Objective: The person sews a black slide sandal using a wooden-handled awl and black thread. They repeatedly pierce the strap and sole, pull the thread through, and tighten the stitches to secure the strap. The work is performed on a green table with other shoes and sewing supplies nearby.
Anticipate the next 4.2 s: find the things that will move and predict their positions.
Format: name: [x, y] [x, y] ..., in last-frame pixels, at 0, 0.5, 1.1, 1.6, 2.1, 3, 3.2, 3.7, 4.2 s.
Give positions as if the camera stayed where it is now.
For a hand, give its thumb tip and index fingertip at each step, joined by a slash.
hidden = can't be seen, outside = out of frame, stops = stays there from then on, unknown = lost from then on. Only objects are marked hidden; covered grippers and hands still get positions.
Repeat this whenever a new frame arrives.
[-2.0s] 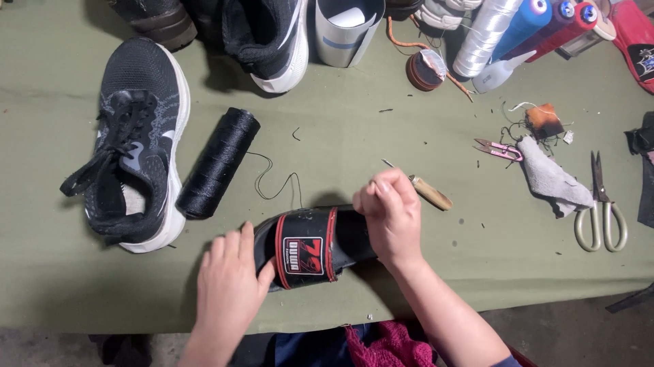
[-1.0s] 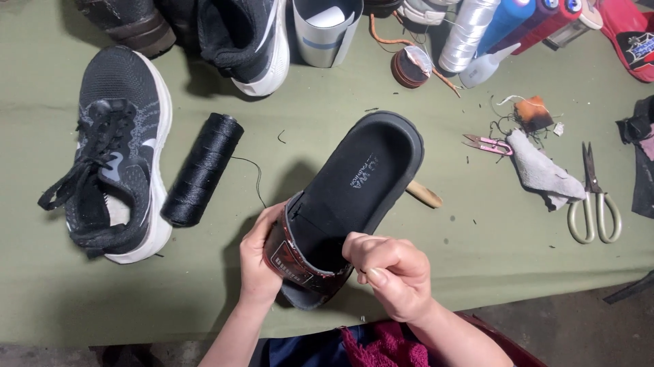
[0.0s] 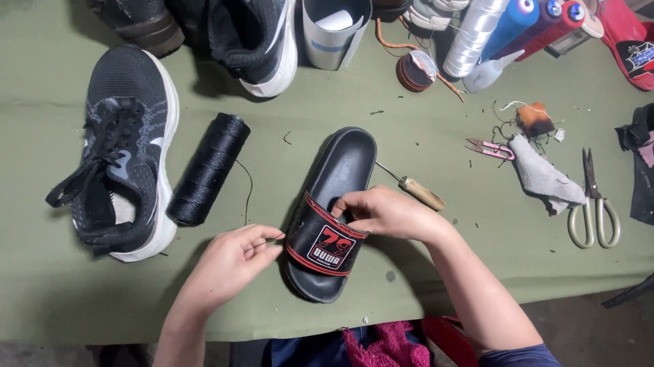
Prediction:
black slide sandal with red-trimmed strap: [331, 214] [329, 216] [333, 212] [333, 212] [333, 212] [325, 200] [345, 207] [357, 221] [360, 226]
wooden-handled awl: [415, 189] [415, 189] [415, 189] [415, 189] [406, 180] [440, 231] [451, 261] [370, 256] [365, 240]
black thread strand: [248, 204] [248, 186] [252, 182] [250, 180] [239, 200] stops
left hand: [278, 251]/[281, 245] [266, 203]/[277, 210] [260, 195]/[269, 208] [262, 195]/[268, 219] [236, 230]/[223, 215] [265, 219]/[271, 200] [268, 215]/[271, 200] [272, 219]/[285, 214] [280, 220]/[289, 216]
right hand: [345, 228]/[337, 225] [335, 207]/[341, 215] [347, 172]/[351, 190] [340, 180]/[352, 197] [414, 164]/[409, 177] [443, 243]/[445, 228] [457, 278]/[469, 252] [388, 275]/[385, 260] [377, 251]/[377, 236]

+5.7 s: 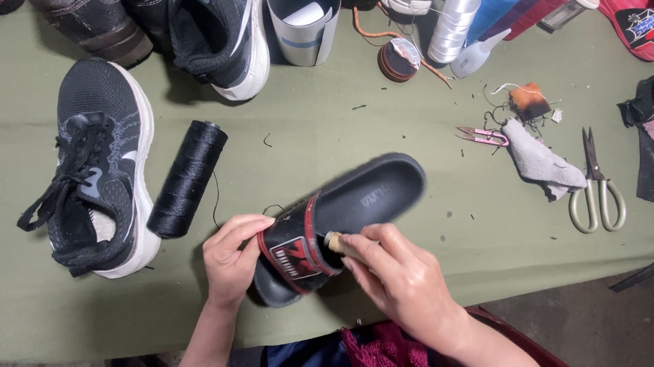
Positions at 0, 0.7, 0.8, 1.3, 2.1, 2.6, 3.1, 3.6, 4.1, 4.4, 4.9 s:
black slide sandal with red-trimmed strap: [335, 226] [344, 222] [343, 222] [342, 219] [325, 224] [335, 224] [339, 234] [335, 237] [341, 240] [337, 238] [328, 230]
wooden-handled awl: [336, 243] [381, 245] [381, 244] [382, 242] [341, 236] [339, 245] [326, 241] [328, 237] hidden hidden hidden
left hand: [267, 229]/[271, 224] [308, 263]/[316, 269] [306, 264]/[314, 266] [301, 256]/[308, 259] [271, 231]/[274, 225] [273, 221]/[271, 217] [277, 227]/[275, 222] [284, 225]/[284, 222] [291, 251]/[291, 244] [291, 249]/[292, 250] [273, 237]/[281, 242]
right hand: [349, 255]/[349, 237] [383, 253]/[369, 238] [381, 251]/[369, 235] [382, 250]/[369, 234] [349, 246]/[346, 224] [355, 255]/[347, 242] [341, 254]/[331, 233] [344, 249]/[336, 231] [368, 272]/[356, 243] [387, 270]/[360, 249] [383, 270]/[345, 239]

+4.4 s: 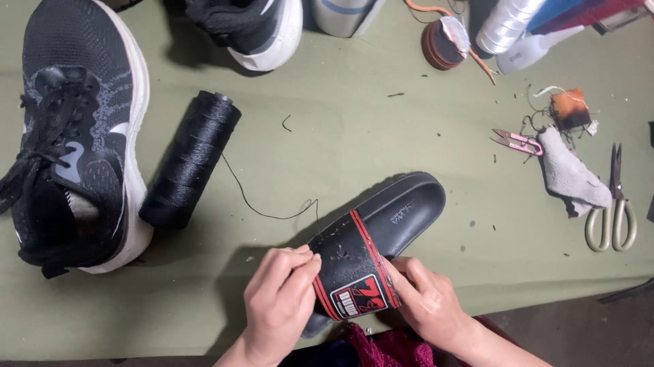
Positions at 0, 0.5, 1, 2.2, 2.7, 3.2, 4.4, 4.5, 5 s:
black slide sandal with red-trimmed strap: [366, 251] [353, 238] [343, 229] [349, 239] [353, 239] [355, 241] [360, 225] [362, 226] [366, 231]
black thread strand: [261, 213] [261, 213] [261, 213] [261, 213] [261, 213] [261, 213] [302, 193] [299, 198] [234, 174]
left hand: [313, 260]/[316, 262] [290, 241]/[300, 247] [286, 231]/[292, 237] [293, 265]/[290, 244] [283, 259]/[292, 243] [295, 251]/[294, 244] [304, 204]/[309, 194] [287, 199]/[290, 209] [301, 189]/[321, 150]
right hand: [406, 281]/[382, 258] [403, 281]/[367, 246] [391, 296]/[368, 239] [377, 267]/[368, 239] [388, 272]/[365, 234] [386, 266]/[370, 241] [377, 234]/[368, 214] [379, 237]/[369, 219] [388, 245]/[374, 230]

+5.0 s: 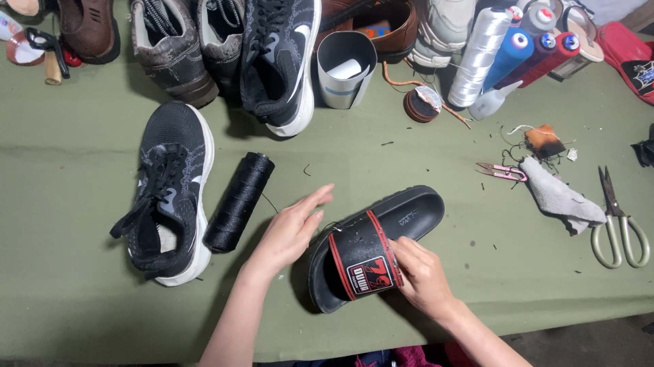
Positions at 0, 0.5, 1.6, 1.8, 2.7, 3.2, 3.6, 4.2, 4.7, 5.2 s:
black slide sandal with red-trimmed strap: [372, 247] [373, 247] [366, 226] [369, 228] [368, 226] [371, 223] [371, 228] [376, 233] [378, 236] [374, 233]
wooden-handled awl: [336, 228] [339, 233] [331, 209] [334, 212] [335, 213] [335, 220] [338, 227] [342, 221] [345, 230] [339, 221]
black thread strand: [272, 205] [326, 222] [274, 199] [275, 200] [276, 197] [279, 195] [281, 194] [282, 200] [285, 200] [277, 197]
left hand: [319, 214]/[332, 185] [319, 220]/[318, 230] [313, 211]/[314, 215] [316, 210]/[317, 219] [317, 214]/[315, 218] [317, 212]/[318, 218] [319, 210]/[319, 217] [324, 206]/[322, 214] [329, 211]/[325, 219] [320, 202]/[317, 210]
right hand: [390, 257]/[379, 246] [390, 260]/[383, 255] [377, 239]/[376, 246] [366, 237]/[366, 247] [357, 248]/[352, 236] [357, 251]/[356, 248] [359, 253]/[362, 256] [370, 252]/[365, 251] [372, 254]/[372, 263] [353, 258]/[357, 255]

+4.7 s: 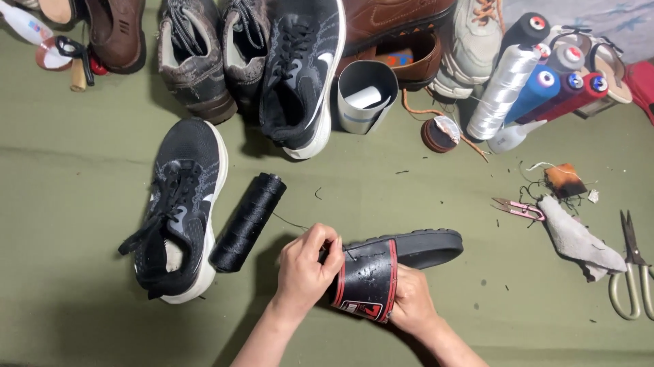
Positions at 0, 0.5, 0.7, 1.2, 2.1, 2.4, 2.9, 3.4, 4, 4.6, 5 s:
black slide sandal with red-trimmed strap: [384, 267] [380, 263] [387, 273] [384, 264] [388, 284] [385, 275] [379, 265] [376, 257] [374, 257] [374, 265] [373, 259]
wooden-handled awl: [350, 255] [345, 246] hidden hidden hidden hidden hidden hidden hidden hidden [338, 244]
black thread strand: [291, 222] [283, 218] [290, 219] [285, 216] [302, 224] [299, 226] [299, 220] [296, 220] [320, 246] [287, 223] [285, 218]
left hand: [335, 237]/[331, 246] [327, 228]/[323, 235] [339, 234]/[337, 241] [329, 224]/[326, 231] [342, 263]/[338, 268] [327, 261]/[325, 263] [329, 245]/[326, 250] [325, 239]/[323, 246] [311, 256]/[310, 257] [324, 241]/[328, 233] [334, 237]/[328, 242]
right hand: [376, 283]/[375, 292] [357, 287]/[361, 282] [378, 288]/[380, 300] [375, 279]/[380, 292] [376, 315]/[374, 314] [377, 299]/[372, 306] [365, 286]/[355, 294] [363, 282]/[359, 276] [372, 279]/[353, 266] [363, 283]/[366, 286] [364, 281]/[360, 277]

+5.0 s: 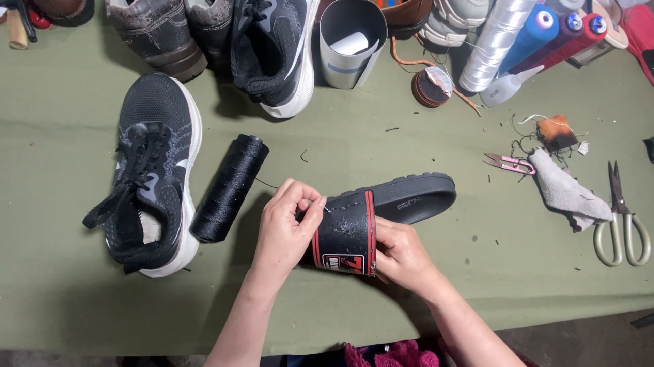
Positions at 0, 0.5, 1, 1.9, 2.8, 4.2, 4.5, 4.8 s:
black slide sandal with red-trimmed strap: [366, 222] [367, 224] [370, 226] [375, 228] [375, 228] [375, 208] stops
wooden-handled awl: [328, 210] hidden hidden hidden hidden hidden [380, 264] [388, 254]
black thread strand: [270, 185] [272, 185] [274, 185] [321, 190] [267, 184] stops
left hand: [323, 201]/[318, 207] [322, 200]/[315, 211] [325, 202]/[320, 211] [331, 194]/[322, 171] [330, 229]/[332, 215] [321, 188]/[317, 177] [315, 191]/[318, 178] [314, 188]/[318, 178]
right hand: [357, 245]/[353, 242] [354, 248]/[358, 241] [364, 246]/[363, 254] [360, 257]/[382, 256] [362, 247]/[367, 247] [357, 225]/[367, 234] [360, 216]/[356, 236] [361, 215]/[353, 230]

